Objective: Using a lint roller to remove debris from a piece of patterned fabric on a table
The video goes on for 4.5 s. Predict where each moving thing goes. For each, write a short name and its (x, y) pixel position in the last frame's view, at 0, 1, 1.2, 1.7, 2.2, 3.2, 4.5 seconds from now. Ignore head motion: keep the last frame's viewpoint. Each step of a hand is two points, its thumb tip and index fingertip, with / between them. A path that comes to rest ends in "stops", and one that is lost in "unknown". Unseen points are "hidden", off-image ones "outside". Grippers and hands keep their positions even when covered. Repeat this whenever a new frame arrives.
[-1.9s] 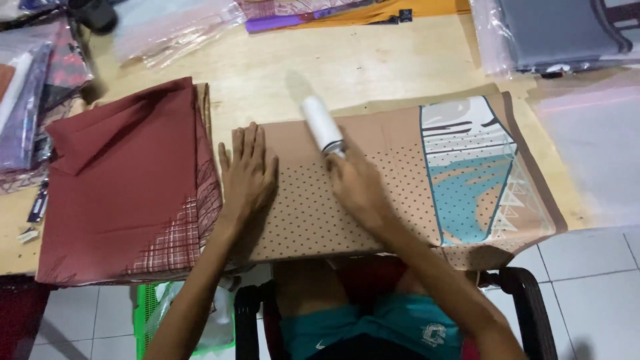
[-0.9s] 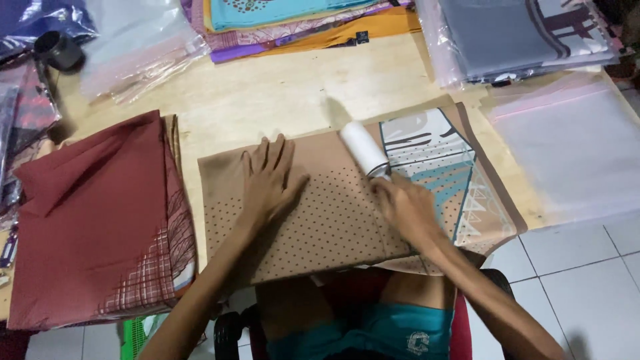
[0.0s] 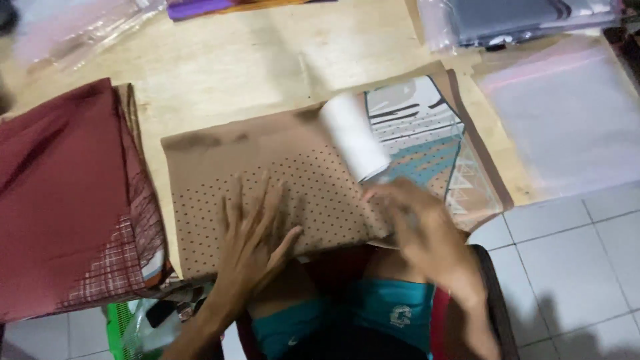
white lint roller: (361, 150) (525, 184) (428, 219) (498, 189) (378, 146) (487, 85) (240, 77)
left hand: (300, 231)/(283, 181) (245, 230)/(213, 185) (244, 228)/(212, 182) (244, 228)/(213, 182) (261, 168)/(242, 129) (264, 163)/(243, 116) (250, 287)/(228, 258)
right hand: (388, 205)/(363, 196) (511, 226)/(495, 222) (436, 272)/(421, 267) (496, 231)/(478, 230) (390, 201)/(374, 187) (478, 124)/(494, 114) (269, 98)/(269, 85)

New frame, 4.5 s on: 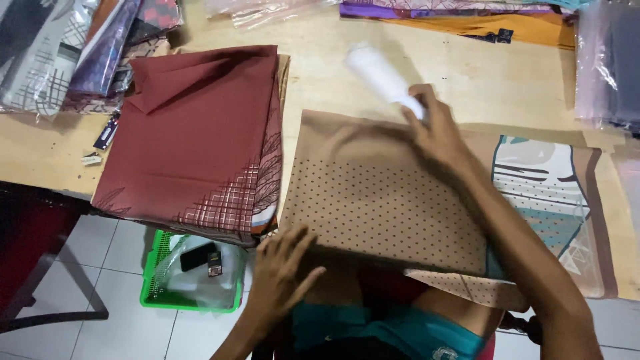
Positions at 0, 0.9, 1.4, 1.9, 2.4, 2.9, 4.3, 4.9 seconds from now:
white lint roller: (387, 82) (536, 118) outside (621, 93) (598, 118) (589, 189) outside outside
tan dotted patterned fabric: (443, 203) (435, 195) (445, 181) (433, 234) (432, 250) (429, 263) (442, 312) (462, 345)
left hand: (323, 269)/(314, 235) (305, 123)/(313, 115) (308, 51)/(299, 59) (314, 43)/(305, 53) (323, 93)/(317, 68) (315, 257)/(296, 224) (259, 353)/(252, 323) (266, 358)/(261, 336)
right hand: (404, 109)/(409, 97) (547, 146)/(555, 135) outside (622, 92)/(636, 87) (599, 119)/(615, 102) (574, 239)/(579, 251) outside outside

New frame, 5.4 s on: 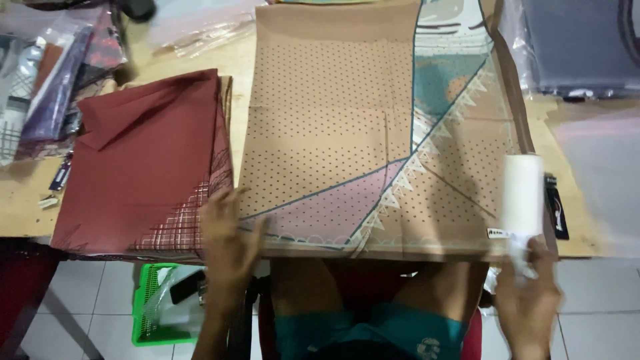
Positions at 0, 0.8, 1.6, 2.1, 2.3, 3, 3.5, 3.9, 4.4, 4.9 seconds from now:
white lint roller: (522, 209) (529, 222) (544, 243) (453, 167) (400, 154) (543, 154) (415, 224) (548, 237) (498, 249) (402, 193)
left hand: (275, 219)/(254, 191) (370, 247)/(370, 191) (369, 248)/(371, 193) (381, 185)/(378, 132) (389, 174)/(384, 111) (385, 176)/(385, 112) (392, 266)/(401, 205) (395, 270)/(405, 210) (398, 272)/(410, 211) (334, 274)/(326, 230)
right hand: (506, 261)/(525, 244) (528, 271)/(527, 269) (535, 292)/(531, 289) (454, 233)/(441, 213) (408, 202)/(399, 188) (533, 194)/(516, 192) (422, 276)/(409, 268) (532, 282)/(517, 273) (494, 298)/(482, 288) (425, 238)/(432, 212)

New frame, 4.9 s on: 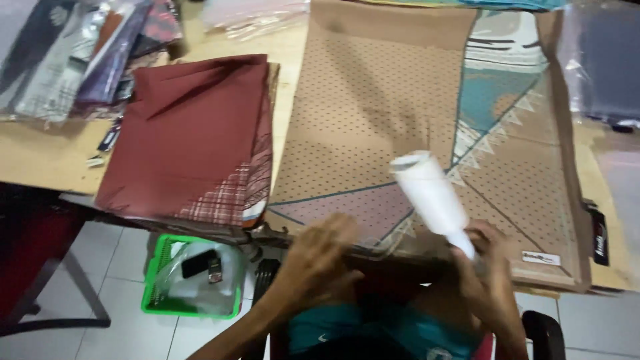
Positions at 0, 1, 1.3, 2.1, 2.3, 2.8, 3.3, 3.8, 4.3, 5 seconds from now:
white lint roller: (437, 204) (321, 99) (335, 150) (380, 232) (436, 242) (529, 202) (532, 193) (495, 131) (496, 139) (493, 138)
left hand: (360, 274)/(359, 230) (315, 255)/(301, 215) (287, 232)/(276, 207) (270, 224)/(269, 224) (269, 225)/(268, 222) (326, 216)/(317, 179) (333, 220)/(324, 172) (349, 183)/(349, 129) (345, 179)/(347, 126) (341, 162)/(339, 109)
right hand: (457, 252)/(466, 227) (347, 113)/(345, 106) (337, 206)/(342, 193) (372, 281)/(361, 280) (424, 291)/(414, 285) (472, 246)/(484, 244) (473, 243)/(499, 221) (451, 188)/(464, 169) (451, 185)/(466, 166) (456, 184)/(454, 168)

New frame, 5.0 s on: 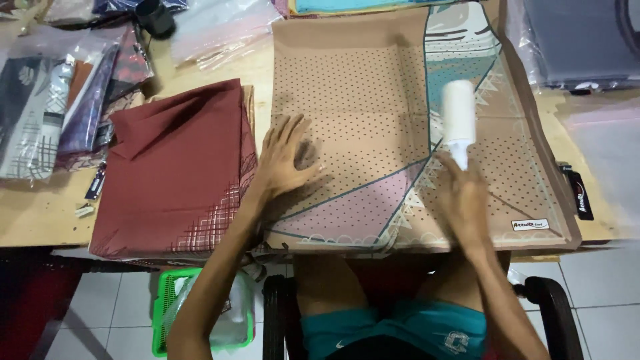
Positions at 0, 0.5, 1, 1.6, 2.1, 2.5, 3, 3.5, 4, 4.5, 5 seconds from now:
white lint roller: (459, 123) (324, 152) (418, 127) (419, 137) (411, 133) (405, 141) (402, 146) (396, 192) (399, 275) (388, 240) (420, 240)
left hand: (323, 171)/(311, 120) (320, 174)/(307, 110) (321, 175)/(306, 110) (334, 243)/(337, 182) (342, 169)/(340, 132) (354, 145)/(358, 112) (360, 118)/(369, 98) (398, 141)/(412, 105) (399, 134)/(413, 101) (343, 244)/(339, 198) (339, 255)/(330, 207)
right hand: (434, 172)/(429, 157) (337, 191)/(327, 182) (418, 172)/(411, 161) (432, 179)/(421, 167) (436, 174)/(436, 148) (441, 160)/(429, 143) (444, 159)/(427, 148) (448, 204)/(430, 194) (445, 284)/(429, 264) (415, 293)/(413, 280) (423, 289)/(407, 283)

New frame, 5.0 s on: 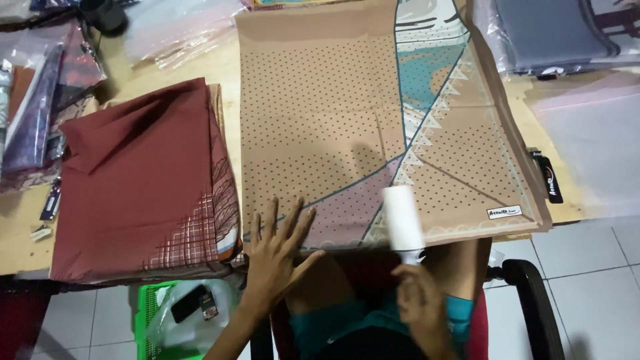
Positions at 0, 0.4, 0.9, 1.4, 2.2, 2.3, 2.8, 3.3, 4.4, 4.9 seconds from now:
white lint roller: (405, 231) (564, 232) (326, 148) (278, 156) (307, 295) (329, 269) (419, 240) (497, 248) (455, 202) (535, 191)
left hand: (327, 254)/(314, 207) (327, 253)/(315, 207) (306, 277)/(292, 231) (288, 124)/(287, 111) (285, 145)/(283, 129) (297, 195)/(294, 164) (311, 241)/(305, 197) (303, 235)/(301, 195) (281, 265)/(300, 214) (286, 267)/(300, 214)
right hand: (411, 280)/(396, 275) (538, 276)/(532, 264) (363, 175)/(358, 151) (315, 174)/(307, 162) (349, 319)/(336, 296) (357, 305)/(351, 282) (425, 281)/(422, 279) (475, 288)/(480, 274) (461, 247)/(475, 234) (536, 232)/(547, 229)

